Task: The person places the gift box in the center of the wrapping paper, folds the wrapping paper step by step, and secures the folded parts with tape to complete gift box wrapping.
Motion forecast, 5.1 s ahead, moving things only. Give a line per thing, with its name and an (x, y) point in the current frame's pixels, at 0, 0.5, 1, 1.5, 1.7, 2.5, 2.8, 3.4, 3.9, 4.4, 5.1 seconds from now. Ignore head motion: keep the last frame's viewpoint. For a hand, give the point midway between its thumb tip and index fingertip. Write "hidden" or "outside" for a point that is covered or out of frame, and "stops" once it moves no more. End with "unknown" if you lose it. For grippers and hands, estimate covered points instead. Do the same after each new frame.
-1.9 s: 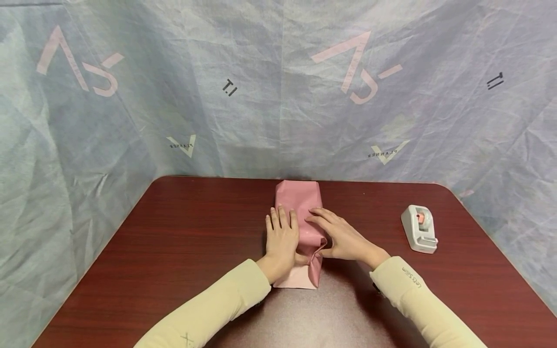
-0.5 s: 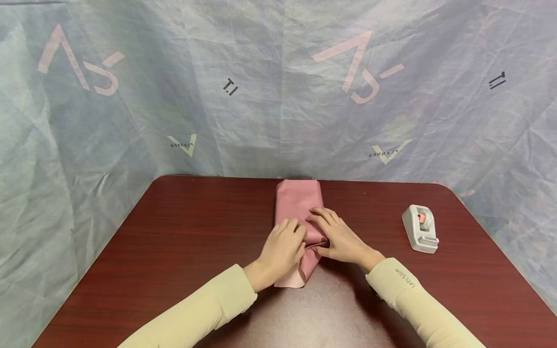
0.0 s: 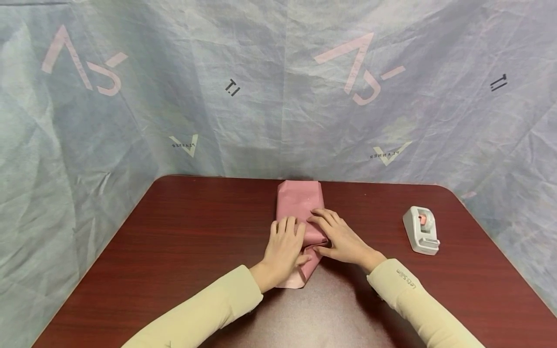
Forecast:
right hand: (312, 235) (312, 235) (314, 235) (315, 234) (314, 235) (325, 237) (327, 254) stops

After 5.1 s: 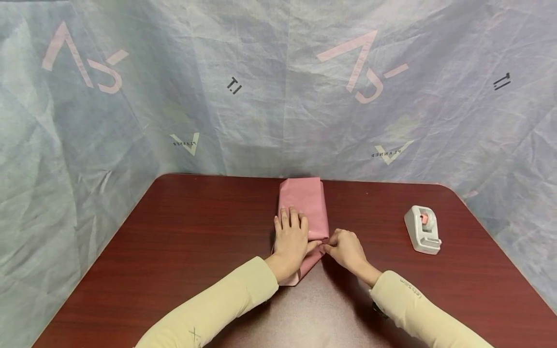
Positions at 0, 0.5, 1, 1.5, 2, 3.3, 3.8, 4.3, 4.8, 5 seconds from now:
left hand: (312, 229) (309, 233) (307, 235) (306, 235) (307, 235) (305, 241) (305, 242) (304, 238) (294, 229) (284, 229)
right hand: (325, 250) (328, 248) (328, 248) (327, 250) (327, 251) (320, 249) (325, 245) (315, 230) stops

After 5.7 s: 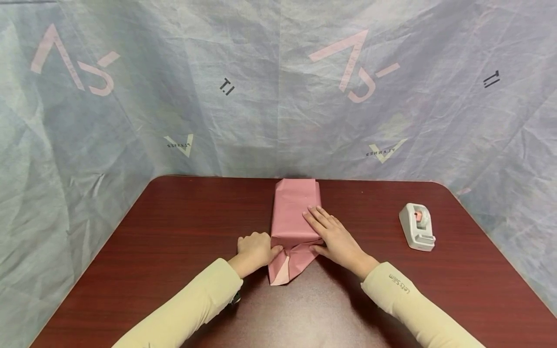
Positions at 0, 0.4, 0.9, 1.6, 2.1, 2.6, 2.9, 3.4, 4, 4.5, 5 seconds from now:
left hand: (275, 250) (276, 254) (278, 257) (293, 262) (285, 273) (290, 273) (291, 267) (293, 275) (293, 275) (292, 273) (301, 275)

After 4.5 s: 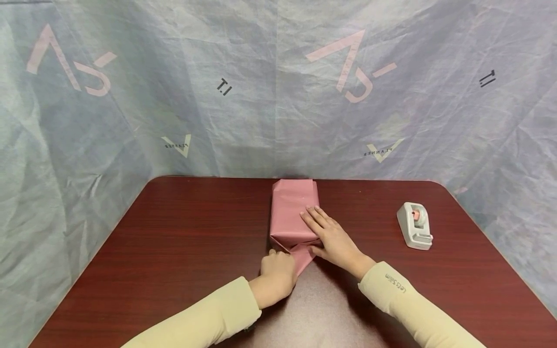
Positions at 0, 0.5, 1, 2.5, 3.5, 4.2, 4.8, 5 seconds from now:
left hand: (291, 273) (299, 275) (305, 277) (273, 244) (272, 251) stops

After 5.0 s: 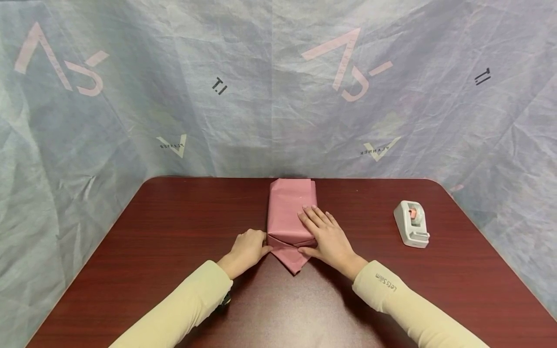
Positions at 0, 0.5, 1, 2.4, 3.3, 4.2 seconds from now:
left hand: (267, 250) (269, 245) (264, 247) (274, 232) (285, 224) (285, 227)

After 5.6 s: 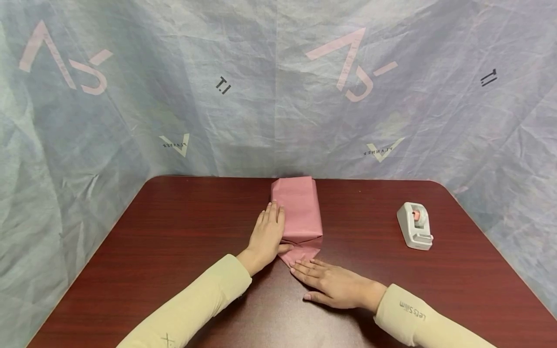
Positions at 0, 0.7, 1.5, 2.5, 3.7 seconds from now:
right hand: (299, 284) (300, 272) (305, 260) (307, 243) (304, 235)

